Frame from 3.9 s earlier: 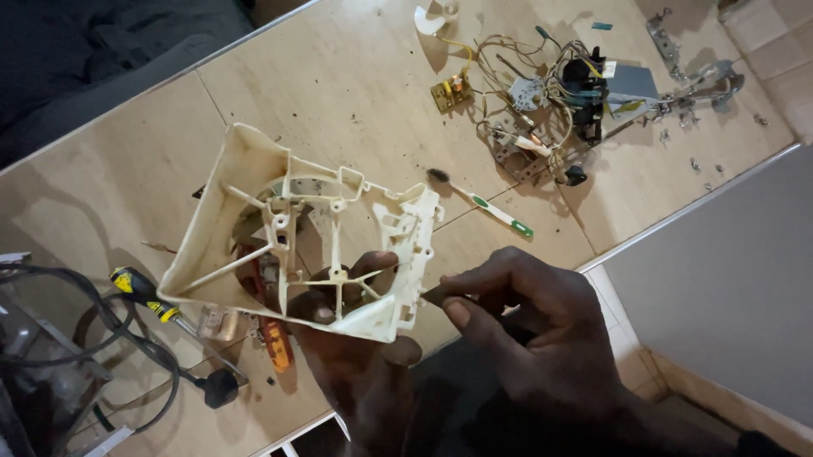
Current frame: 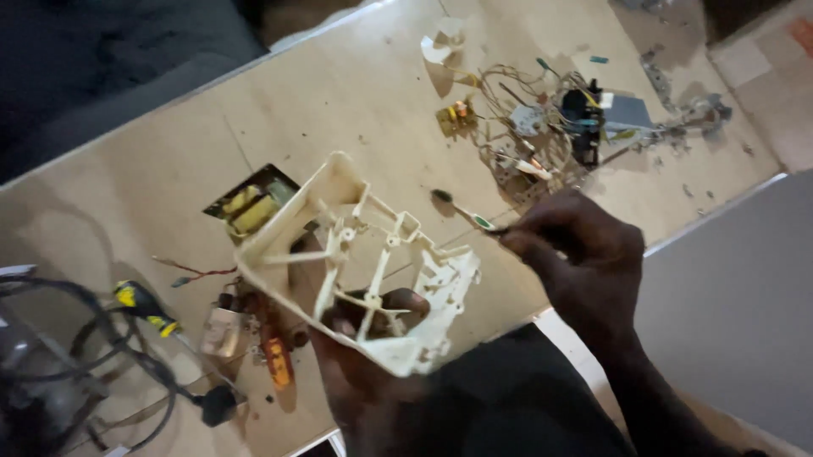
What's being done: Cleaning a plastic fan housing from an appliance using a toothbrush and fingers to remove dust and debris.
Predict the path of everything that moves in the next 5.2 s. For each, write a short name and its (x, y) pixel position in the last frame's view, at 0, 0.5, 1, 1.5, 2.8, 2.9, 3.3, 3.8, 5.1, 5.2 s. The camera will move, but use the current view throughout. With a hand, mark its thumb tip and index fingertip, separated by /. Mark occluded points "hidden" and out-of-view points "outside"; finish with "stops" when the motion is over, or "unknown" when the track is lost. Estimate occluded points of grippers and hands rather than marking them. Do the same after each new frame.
cream plastic fan housing: (360, 269) (402, 294) (401, 302) (397, 305) (374, 311) (385, 306) (408, 290) (409, 283) stops
small thin metal scraper blade: (497, 234) (482, 327) (465, 343) (461, 353) (458, 359) (450, 321) (520, 240) (489, 255) (477, 193) (476, 192)
left hand: outside/(316, 399) (388, 351)/(380, 289) (372, 369)/(369, 320) (370, 372)/(359, 329) (370, 381)/(341, 297) (395, 377)/(363, 289) (374, 322)/(382, 272) (362, 292)/(361, 269) (339, 370)/(347, 357) (345, 364)/(343, 349)
right hand: (500, 234)/(518, 223) (489, 333)/(492, 325) (472, 344)/(479, 335) (468, 363)/(482, 345) (462, 360)/(485, 353) (457, 320)/(478, 328) (527, 240)/(527, 249) (500, 250)/(489, 257) (485, 195)/(480, 196) (486, 193)/(480, 194)

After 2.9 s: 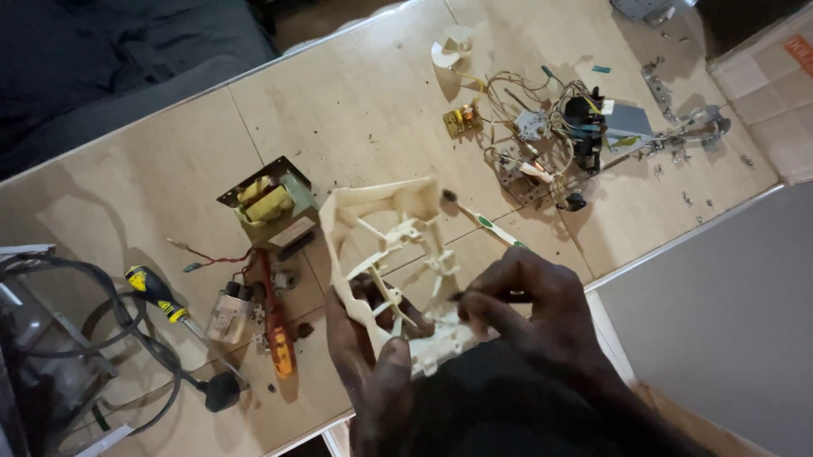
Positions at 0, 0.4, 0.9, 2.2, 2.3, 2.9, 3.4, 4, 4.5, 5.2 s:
cream plastic fan housing: (395, 273) (415, 271) (417, 270) (413, 269) (413, 269) (404, 270) stops
small thin metal scraper blade: (456, 298) (526, 227) (495, 243) (485, 184) (484, 183) (426, 269) (374, 271) hidden hidden hidden
left hand: (401, 343)/(373, 263) (382, 302)/(391, 257) (371, 278)/(370, 257) (346, 348)/(354, 338) (352, 344)/(350, 331) (427, 316)/(354, 306) (419, 304)/(354, 303) (420, 304)/(355, 305) (425, 299)/(355, 302) (426, 301)/(357, 302)
right hand: (462, 298)/(483, 306) (533, 227)/(533, 237) (506, 238)/(495, 246) (493, 185)/(488, 187) (495, 184)/(488, 186) (441, 263)/(443, 261) (382, 272)/(375, 267) (377, 279)/(372, 273) stops

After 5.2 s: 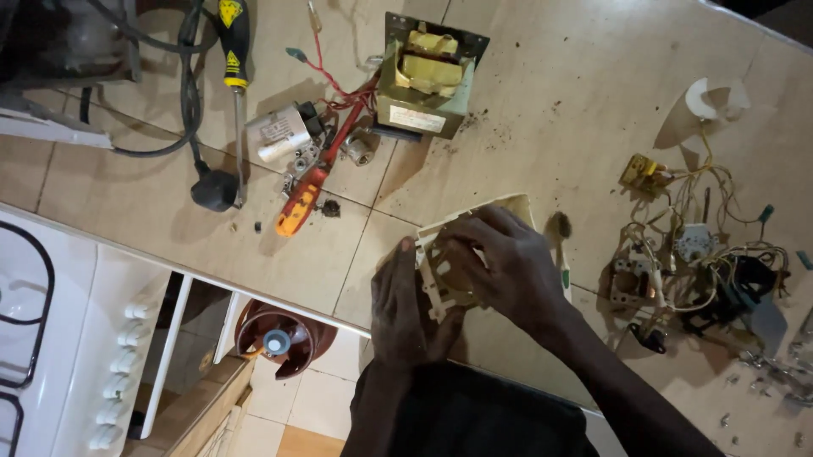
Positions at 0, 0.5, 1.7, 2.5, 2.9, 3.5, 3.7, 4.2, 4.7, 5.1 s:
right hand: (449, 239)/(443, 234) (454, 243)/(447, 239) (450, 242)/(443, 236) (450, 245)/(443, 241) (453, 244)/(451, 243) (448, 245)/(456, 242) (461, 252)/(469, 248) (451, 250)/(460, 252) (465, 256)/(460, 252) (456, 254)/(465, 247)

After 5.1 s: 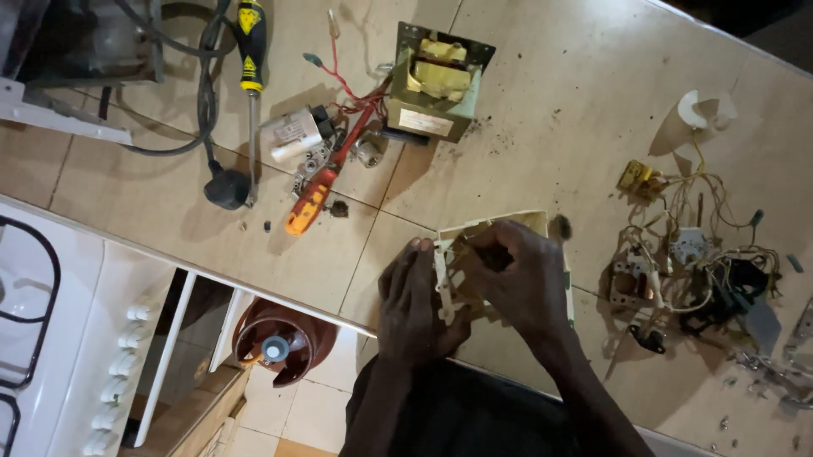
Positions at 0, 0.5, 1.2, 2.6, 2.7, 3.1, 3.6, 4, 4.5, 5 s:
cream plastic fan housing: (492, 263) (494, 264) (497, 268) (507, 271) (511, 269) (511, 269) (511, 269) (507, 271) (504, 275) (505, 279)
left hand: (472, 301)/(430, 244) (474, 304)/(433, 245) (465, 302)/(436, 245) (460, 304)/(439, 245) (472, 307)/(439, 249) (472, 311)/(439, 249) (466, 301)/(440, 250) (462, 300)/(440, 251) (464, 306)/(444, 245) (467, 308)/(447, 249)
right hand: (463, 253)/(472, 247) (468, 258)/(472, 255) (468, 258)/(477, 253) (476, 248)/(474, 241) (479, 252)/(478, 242) (480, 247)/(478, 242) (480, 249)/(475, 243) stops

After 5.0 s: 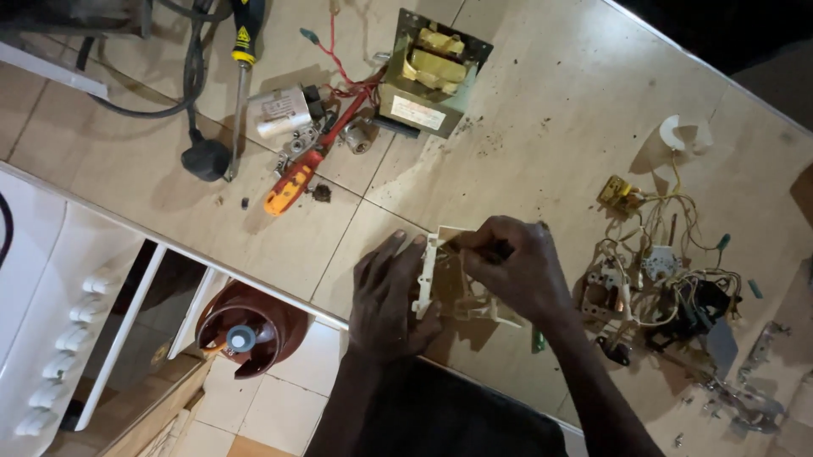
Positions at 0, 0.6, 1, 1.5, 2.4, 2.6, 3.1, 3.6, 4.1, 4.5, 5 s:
cream plastic fan housing: (479, 277) (476, 281) (492, 289) (494, 268) (504, 269) (500, 268) (498, 271) (511, 270) (507, 269) (512, 268) (515, 266)
small thin metal scraper blade: (448, 248) hidden hidden hidden hidden hidden (513, 276) (463, 279) (460, 269) (465, 277) (457, 290)
left hand: (439, 303)/(424, 242) (434, 300)/(424, 242) (474, 353)/(407, 256) (443, 280)/(438, 235) (415, 275)/(445, 238) (413, 272)/(445, 234) (465, 320)/(427, 234) (459, 312)/(434, 227) (454, 310)/(436, 230) (462, 309)/(437, 230) (469, 307)/(433, 231)
right hand: (458, 251)/(465, 247) (457, 255)/(468, 256) (462, 259)/(452, 247) (464, 251)/(464, 241) (455, 255)/(451, 246) (469, 242)/(464, 231) (524, 291)/(522, 268) (481, 294)/(466, 280) (483, 289)/(471, 277) (490, 296)/(470, 282) (483, 307)/(465, 292)

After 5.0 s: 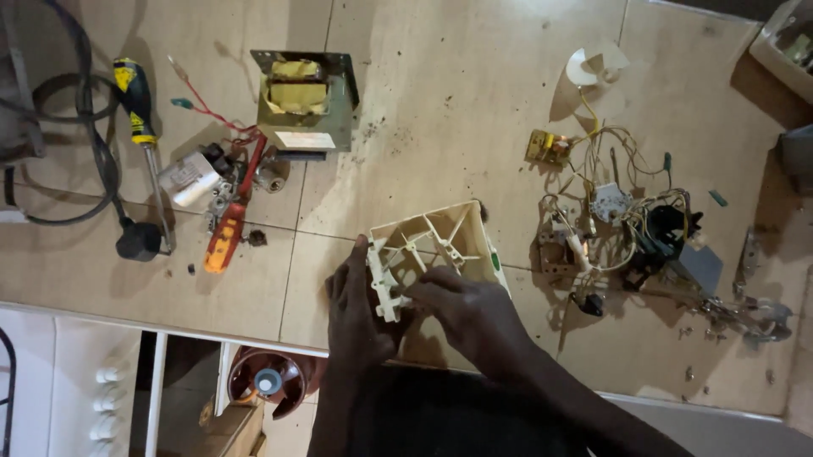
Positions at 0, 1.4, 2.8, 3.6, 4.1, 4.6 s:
cream plastic fan housing: (431, 258) (430, 261) (433, 271) (440, 298) (451, 295) (453, 290)
small thin metal scraper blade: (399, 293) hidden (488, 252) (438, 276) hidden hidden
left hand: (421, 305)/(358, 244) (422, 307)/(361, 242) (370, 259)/(347, 219) (401, 307)/(384, 283) (423, 306)/(399, 283) (423, 297)/(404, 257)
right hand: (430, 302)/(405, 293) (424, 304)/(418, 300) (507, 259)/(502, 240) (448, 277)/(440, 267) (436, 287)/(433, 270) (430, 296)/(424, 281)

